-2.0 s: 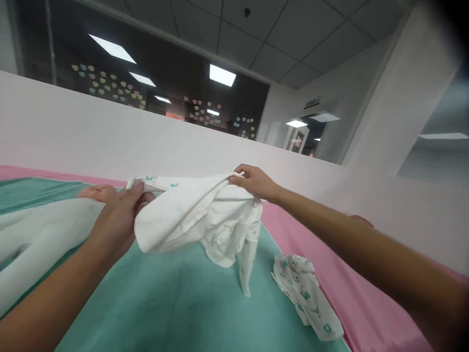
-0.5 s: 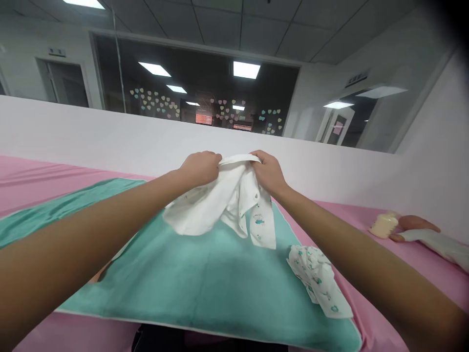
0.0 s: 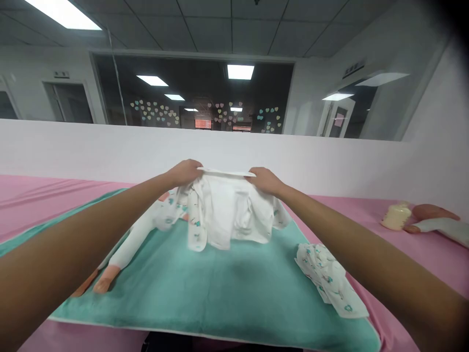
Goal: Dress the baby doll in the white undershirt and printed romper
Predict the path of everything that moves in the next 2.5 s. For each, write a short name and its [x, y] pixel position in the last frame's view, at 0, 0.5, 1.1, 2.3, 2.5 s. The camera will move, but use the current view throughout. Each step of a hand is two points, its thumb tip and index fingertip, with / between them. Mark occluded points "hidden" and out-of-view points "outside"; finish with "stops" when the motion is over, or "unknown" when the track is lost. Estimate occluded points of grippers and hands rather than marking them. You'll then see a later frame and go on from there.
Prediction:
white printed baby shirt: [226, 208] [239, 262] [226, 236] stops
right hand: [246, 179]/[248, 183] [262, 228]/[267, 232] [238, 215]/[244, 216] [258, 238]/[263, 236] [262, 241]/[262, 233]

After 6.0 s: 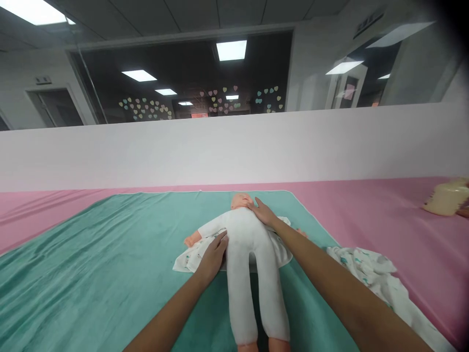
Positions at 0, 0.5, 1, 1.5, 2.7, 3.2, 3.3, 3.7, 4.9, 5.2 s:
white printed baby shirt: [198, 256] [209, 258] [199, 244] [203, 251] [194, 252] [202, 240] [202, 240] [207, 249] [191, 242] [232, 267]
baby doll with white body: [246, 237] [239, 243] [231, 238] [225, 241] [235, 238] [231, 234] [226, 235] [227, 241] [231, 244] [234, 245]
left hand: [226, 237]/[229, 231] [215, 239]/[219, 234] [186, 221]/[189, 221] [210, 233]/[210, 224] [197, 218]/[196, 228] [205, 204]/[202, 210] [213, 202]/[209, 207] [226, 214]/[224, 212] [163, 247]/[167, 247] [221, 245]/[227, 247]
right hand: [248, 203]/[255, 197] [210, 227]/[209, 217] [207, 209]/[205, 204] [200, 223]/[203, 217] [257, 218]/[264, 234] [241, 231]/[244, 223] [238, 231]/[240, 221] [238, 230]/[238, 222] [240, 231]/[237, 228] [239, 231]/[237, 228]

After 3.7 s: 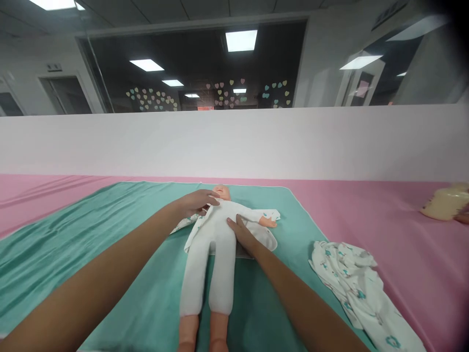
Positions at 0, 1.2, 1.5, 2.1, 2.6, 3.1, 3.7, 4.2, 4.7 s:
white printed baby shirt: [196, 229] [186, 226] [212, 241] [241, 241] [241, 237] [246, 230] [220, 218] [211, 225] [221, 214]
baby doll with white body: [218, 227] [222, 229] [224, 231] [215, 238] [213, 235] [208, 238] [209, 239] [207, 239] [220, 226]
left hand: [219, 202]/[218, 201] [161, 229]/[165, 229] [210, 228]/[216, 230] [246, 212]/[250, 209] [238, 205]/[244, 203] [239, 211]/[242, 211] [217, 201]/[221, 202] [196, 219]/[194, 228] [209, 211]/[211, 211]
right hand: [230, 219]/[232, 213] [232, 220]/[231, 217] [231, 220]/[231, 217] [241, 225]/[238, 217] [253, 217]/[258, 222] unknown

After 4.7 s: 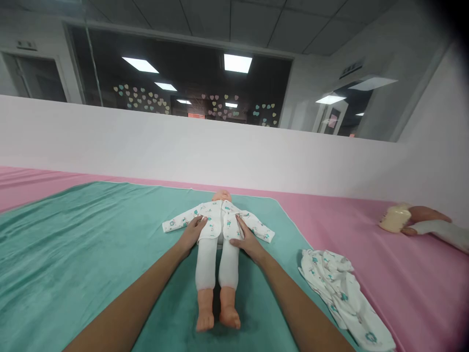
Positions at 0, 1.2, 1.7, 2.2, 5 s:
white printed baby shirt: [221, 220] [214, 226] [229, 225] stops
printed baby romper pants: [341, 291] [341, 291] [341, 291] [341, 291] outside
left hand: [208, 217]/[207, 217] [196, 226]/[197, 228] [211, 236]/[208, 225] [198, 235]/[198, 238] unknown
right hand: [232, 239]/[237, 215] [240, 232]/[237, 232] [245, 227]/[243, 220] [367, 340]/[347, 310] [193, 302]/outside

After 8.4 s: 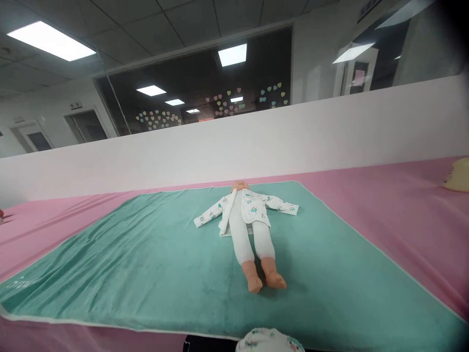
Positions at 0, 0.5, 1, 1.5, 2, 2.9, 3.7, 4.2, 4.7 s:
printed baby romper pants: hidden hidden outside [265, 299] [272, 304] [275, 293] [264, 267] [274, 285] [280, 292]

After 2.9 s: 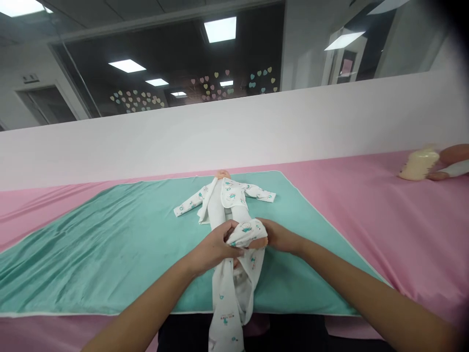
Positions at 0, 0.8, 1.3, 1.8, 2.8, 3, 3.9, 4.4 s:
printed baby romper pants: [237, 274] [233, 251] [242, 267] [247, 272] [245, 248] [243, 245] [228, 234] [229, 248]
left hand: [243, 251]/[245, 236] [221, 219]/[228, 218] [223, 226]/[232, 224] [243, 330]/[256, 336] [233, 268]/[235, 270] [232, 239]/[232, 236] [213, 212]/[211, 217] [216, 217]/[217, 222]
right hand: [254, 245]/[245, 234] [261, 233]/[255, 228] [253, 220]/[250, 218] [254, 223]/[249, 222] [256, 221]/[250, 216] [251, 215]/[246, 216] [238, 221]/[241, 226] [226, 215]/[227, 214]

